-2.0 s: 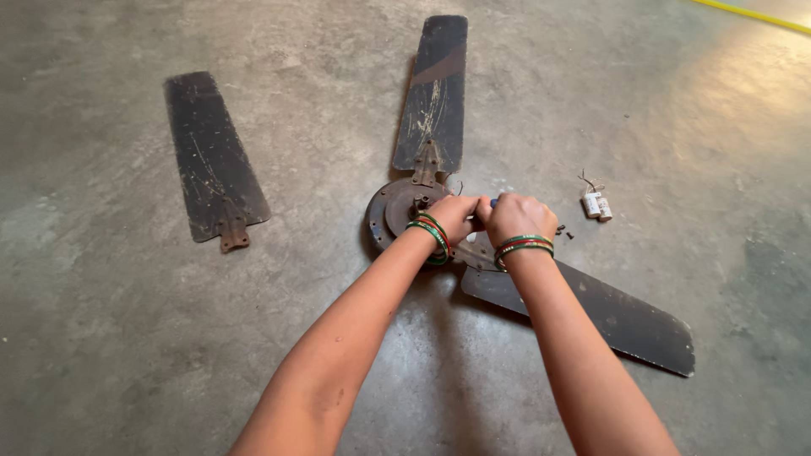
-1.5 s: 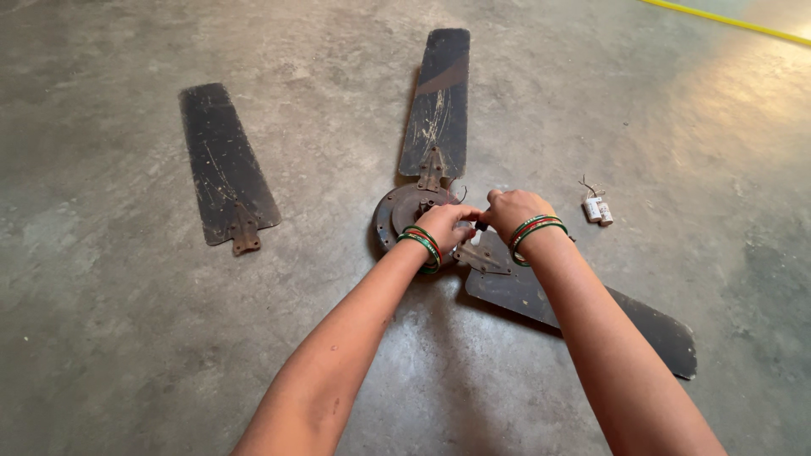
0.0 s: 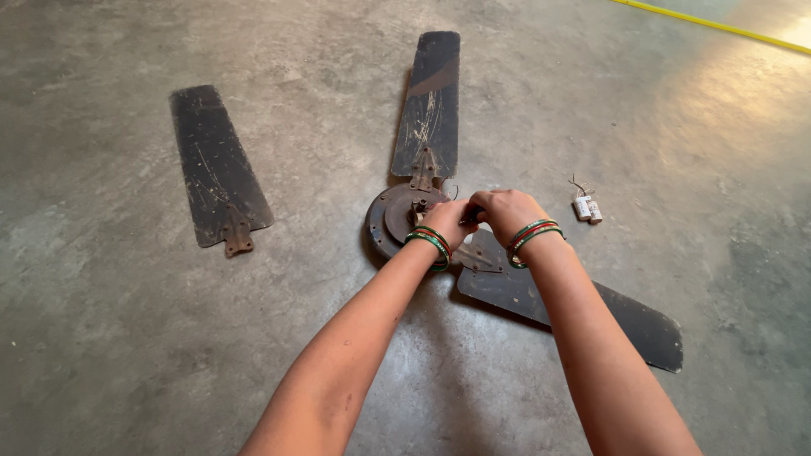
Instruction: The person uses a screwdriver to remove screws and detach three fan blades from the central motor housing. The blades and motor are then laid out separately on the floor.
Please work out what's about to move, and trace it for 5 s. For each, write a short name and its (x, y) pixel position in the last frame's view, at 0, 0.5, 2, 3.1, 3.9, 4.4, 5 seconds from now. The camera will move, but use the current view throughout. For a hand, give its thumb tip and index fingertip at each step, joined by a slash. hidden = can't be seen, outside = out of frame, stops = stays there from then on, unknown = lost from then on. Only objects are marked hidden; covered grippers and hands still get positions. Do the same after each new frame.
blue-handled screwdriver: (471, 213) (486, 209) (473, 215) (479, 200) stops
left hand: (476, 225)/(477, 212) (481, 226)/(485, 217) (481, 230)/(477, 216) (487, 211)/(487, 201) (488, 213)/(490, 198) (485, 213)/(481, 203) (485, 212)/(493, 194)
right hand: (478, 213)/(478, 211) (476, 207)/(498, 213) (479, 206)/(481, 196) (490, 205)/(484, 182) (491, 205)/(489, 199) (488, 204)/(500, 198) (493, 203)/(495, 192)

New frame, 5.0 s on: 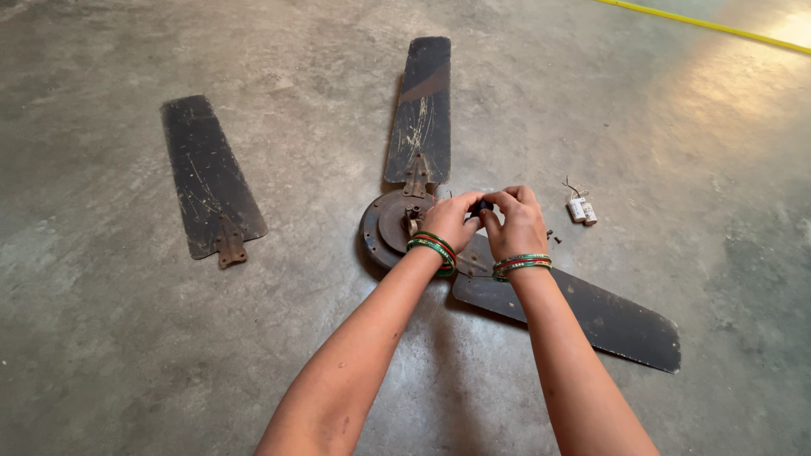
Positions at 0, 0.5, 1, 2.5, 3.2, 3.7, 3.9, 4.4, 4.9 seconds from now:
blue-handled screwdriver: (479, 208) (481, 208) (474, 213) (483, 214) (482, 216) (481, 212) (485, 215) (476, 216) (468, 222)
left hand: (479, 218)/(486, 199) (480, 217)/(478, 206) (475, 227)/(476, 215) (476, 223)/(488, 215) (481, 234)/(487, 215) (483, 223)/(481, 212) (483, 230)/(481, 218) (478, 228)/(479, 217) (479, 239)/(477, 222)
right hand: (486, 209)/(489, 198) (479, 208)/(495, 212) (481, 220)/(477, 205) (482, 215)/(492, 211) (489, 219)/(490, 208) (480, 217)/(488, 204) (479, 216)/(489, 210) (483, 219)/(473, 207) (476, 223)/(468, 213)

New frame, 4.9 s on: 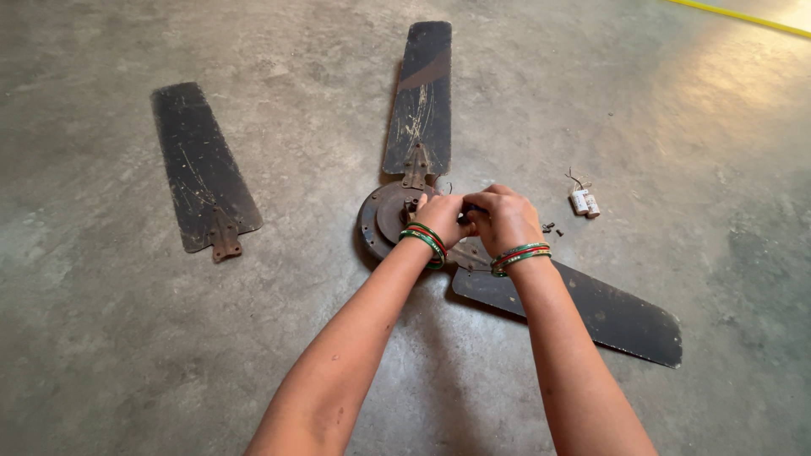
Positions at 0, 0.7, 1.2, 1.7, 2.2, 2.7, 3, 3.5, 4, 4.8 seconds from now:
blue-handled screwdriver: (466, 213) (475, 206) (477, 202) (473, 208) (477, 204) (476, 199) (482, 205) (482, 198) (480, 203) (488, 206)
left hand: (478, 229)/(475, 213) (475, 219)/(475, 211) (475, 215)/(475, 205) (479, 220)/(481, 203) (484, 220)/(484, 201) (477, 213)/(476, 201) (481, 221)/(479, 203) (480, 214)/(476, 206) (471, 213)/(481, 201) (485, 217)/(483, 201)
right hand: (474, 214)/(466, 203) (483, 202)/(489, 203) (481, 202)/(481, 187) (475, 212)/(471, 200) (479, 204)/(480, 195) (474, 203)/(488, 196) (484, 208)/(482, 193) (484, 202)/(492, 191) (486, 206)/(477, 194) (492, 212)/(481, 200)

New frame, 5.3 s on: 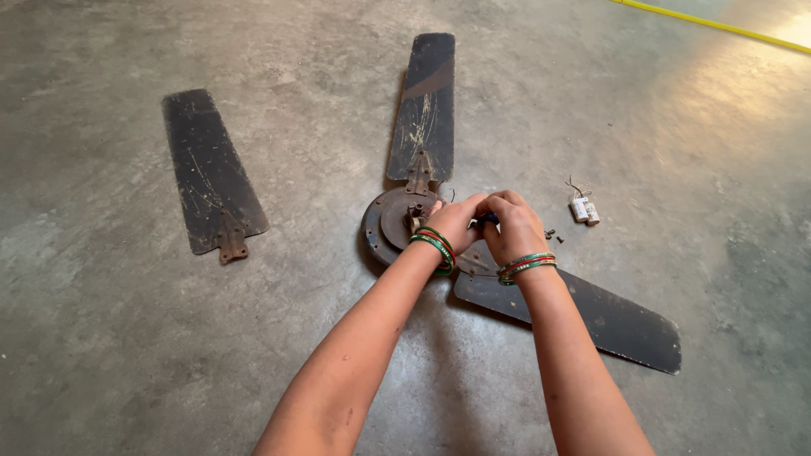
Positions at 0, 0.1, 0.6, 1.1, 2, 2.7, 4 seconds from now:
blue-handled screwdriver: (485, 219) (486, 217) (476, 217) (474, 224) (480, 228) (526, 263) (440, 334)
dark speckled fan blade: (575, 310) (575, 310) (575, 310) (575, 310) (575, 310) (593, 302) (570, 293)
left hand: (484, 231)/(487, 207) (483, 228)/(485, 211) (481, 230)/(483, 214) (480, 232)/(474, 218) (480, 243)/(476, 228) (484, 274)/(486, 247) (447, 292)/(441, 281)
right hand: (486, 222)/(479, 211) (483, 222)/(481, 211) (486, 219)/(478, 206) (473, 213)/(492, 205) (481, 220)/(495, 212) (560, 240)/(554, 243) (480, 272)/(498, 266)

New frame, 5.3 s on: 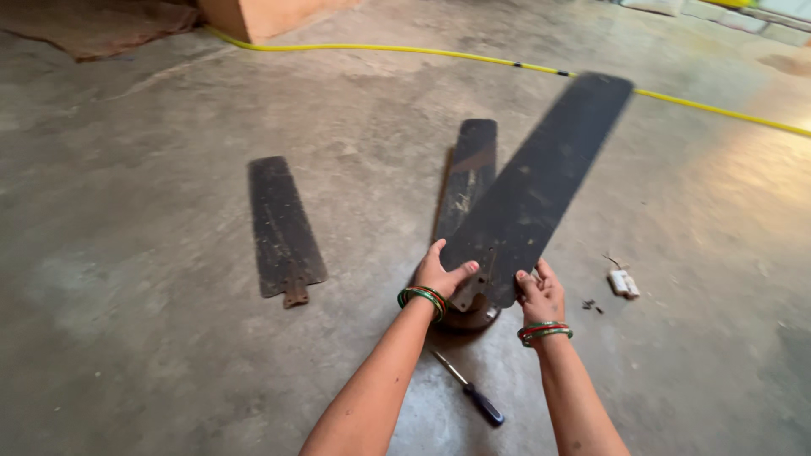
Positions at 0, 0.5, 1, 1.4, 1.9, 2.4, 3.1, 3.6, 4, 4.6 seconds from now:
dark speckled fan blade: (539, 190) (366, 196) (345, 207) (344, 211) (324, 195) (319, 190) stops
dark scratched fan blade: (284, 231) (284, 231) (268, 213) (278, 213) (233, 213) (242, 217) stops
left hand: (477, 268)/(439, 239) (376, 271)/(331, 252) (306, 279)/(289, 285) (308, 270)/(306, 273) (272, 275)/(237, 290) (368, 241)/(357, 203) (480, 320)/(486, 299) (461, 317)/(471, 294) (465, 311)/(473, 289) (494, 336)/(480, 302)
right hand: (520, 272)/(525, 253) (393, 267)/(398, 247) (385, 254)/(389, 238) (387, 262)/(391, 258) (357, 252)/(362, 241) (395, 240)/(393, 211) (490, 308)/(495, 291) (471, 309)/(465, 294) (487, 301)/(481, 283) (512, 322)/(506, 308)

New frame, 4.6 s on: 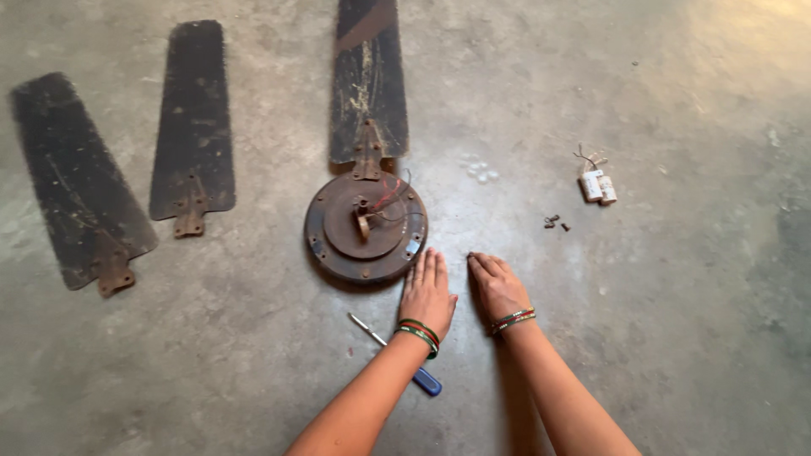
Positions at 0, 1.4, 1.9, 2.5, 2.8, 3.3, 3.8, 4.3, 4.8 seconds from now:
blue-handled screwdriver: (398, 356) (398, 356) (398, 356) (398, 356) (398, 356) (422, 358) (440, 322) (433, 294) (511, 287)
round fan motor with one blade: (366, 225) (366, 225) (366, 225) (366, 225) (366, 225) (366, 225) (389, 239) (391, 218) (431, 239)
small dark screws: (471, 256) (563, 231) (577, 243) stops
left hand: (455, 296)/(437, 255) (516, 307)/(527, 238) (519, 300)/(529, 237) (478, 307)/(494, 285) (441, 325)/(450, 299) (393, 330)/(400, 324) (386, 280)/(381, 254) (388, 250)/(335, 232) (461, 331)/(450, 282)
right hand: (478, 276)/(471, 258) (559, 232)/(565, 232) (565, 248)/(572, 236) (510, 278)/(521, 259) (466, 295)/(483, 272) (427, 360)/(433, 333) (443, 319)/(448, 312) (437, 285)/(430, 281) (505, 281)/(505, 280)

